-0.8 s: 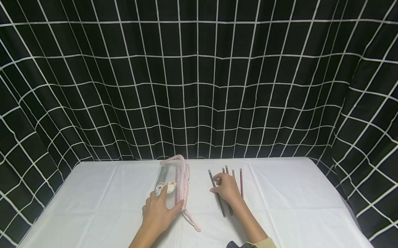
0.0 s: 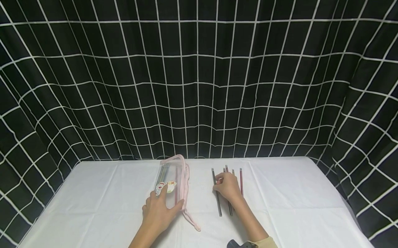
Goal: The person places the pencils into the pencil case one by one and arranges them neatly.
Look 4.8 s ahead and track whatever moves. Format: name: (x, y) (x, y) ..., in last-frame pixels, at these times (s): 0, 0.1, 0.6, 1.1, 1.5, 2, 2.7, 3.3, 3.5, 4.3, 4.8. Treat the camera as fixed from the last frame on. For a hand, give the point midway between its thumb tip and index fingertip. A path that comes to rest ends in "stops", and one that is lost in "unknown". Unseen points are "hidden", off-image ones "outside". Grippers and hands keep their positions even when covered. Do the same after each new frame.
dark grey-green pencil: (216, 192) (217, 192) (217, 192) (217, 190) (216, 189) (213, 189) (207, 187) (199, 185) (197, 184) (190, 182) (186, 181)
right hand: (222, 176) (222, 176) (223, 174) (223, 174) (222, 173) (220, 172) (214, 171) (208, 169) (206, 168) (200, 166) (198, 166)

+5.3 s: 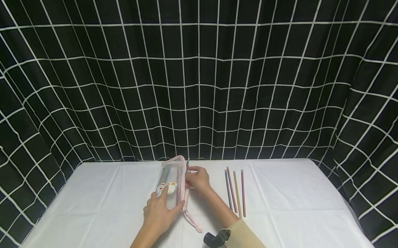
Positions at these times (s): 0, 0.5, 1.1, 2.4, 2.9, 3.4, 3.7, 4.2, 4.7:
dark grey-green pencil: (185, 185) (180, 185) (176, 185) hidden hidden hidden hidden hidden hidden
right hand: (197, 169) (194, 170) (192, 170) (196, 173) (202, 172) (206, 171) (209, 169) (215, 169) (223, 167)

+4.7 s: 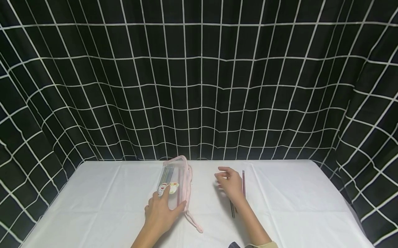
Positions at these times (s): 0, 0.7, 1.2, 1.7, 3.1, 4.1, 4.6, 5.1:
dark blue pencil: (230, 194) (230, 194) (228, 194) (225, 194) (219, 195) stops
right hand: (224, 167) (232, 168) (230, 170) (227, 173) (225, 180) stops

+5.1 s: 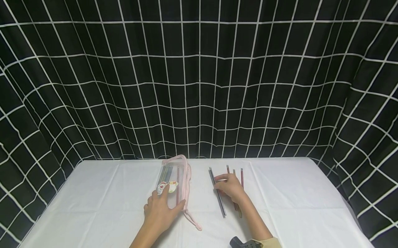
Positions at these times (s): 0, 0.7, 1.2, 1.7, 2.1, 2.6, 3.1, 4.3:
dark blue pencil: (218, 192) (214, 190) (209, 189) (203, 188) (200, 185) (195, 183) (191, 183) (185, 184)
right hand: (222, 178) (221, 175) (216, 174) (212, 171) (209, 170) (205, 169) (202, 168) (197, 169)

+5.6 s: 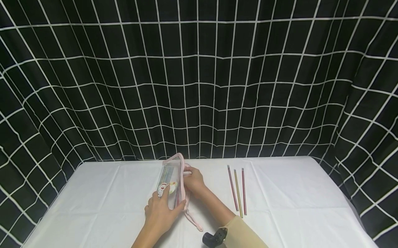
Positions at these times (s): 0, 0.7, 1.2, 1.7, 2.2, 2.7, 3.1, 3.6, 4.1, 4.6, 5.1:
right hand: (193, 170) (194, 171) (198, 171) (204, 171) (211, 169) (217, 168) (224, 166) (233, 164) (235, 167) (233, 170) (230, 173)

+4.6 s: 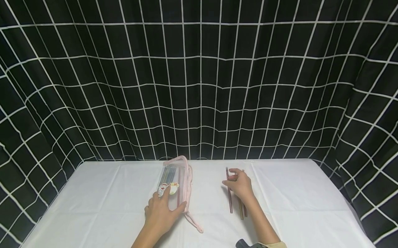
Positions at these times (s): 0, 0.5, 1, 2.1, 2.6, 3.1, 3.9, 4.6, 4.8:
red pencil: (229, 190) (225, 190) (225, 190) (224, 191) (224, 192) (224, 190) (220, 189) (210, 187) (207, 187)
right hand: (233, 171) (231, 175) (230, 177) (231, 178) (231, 178) (230, 176) (226, 175) (218, 173) (215, 173)

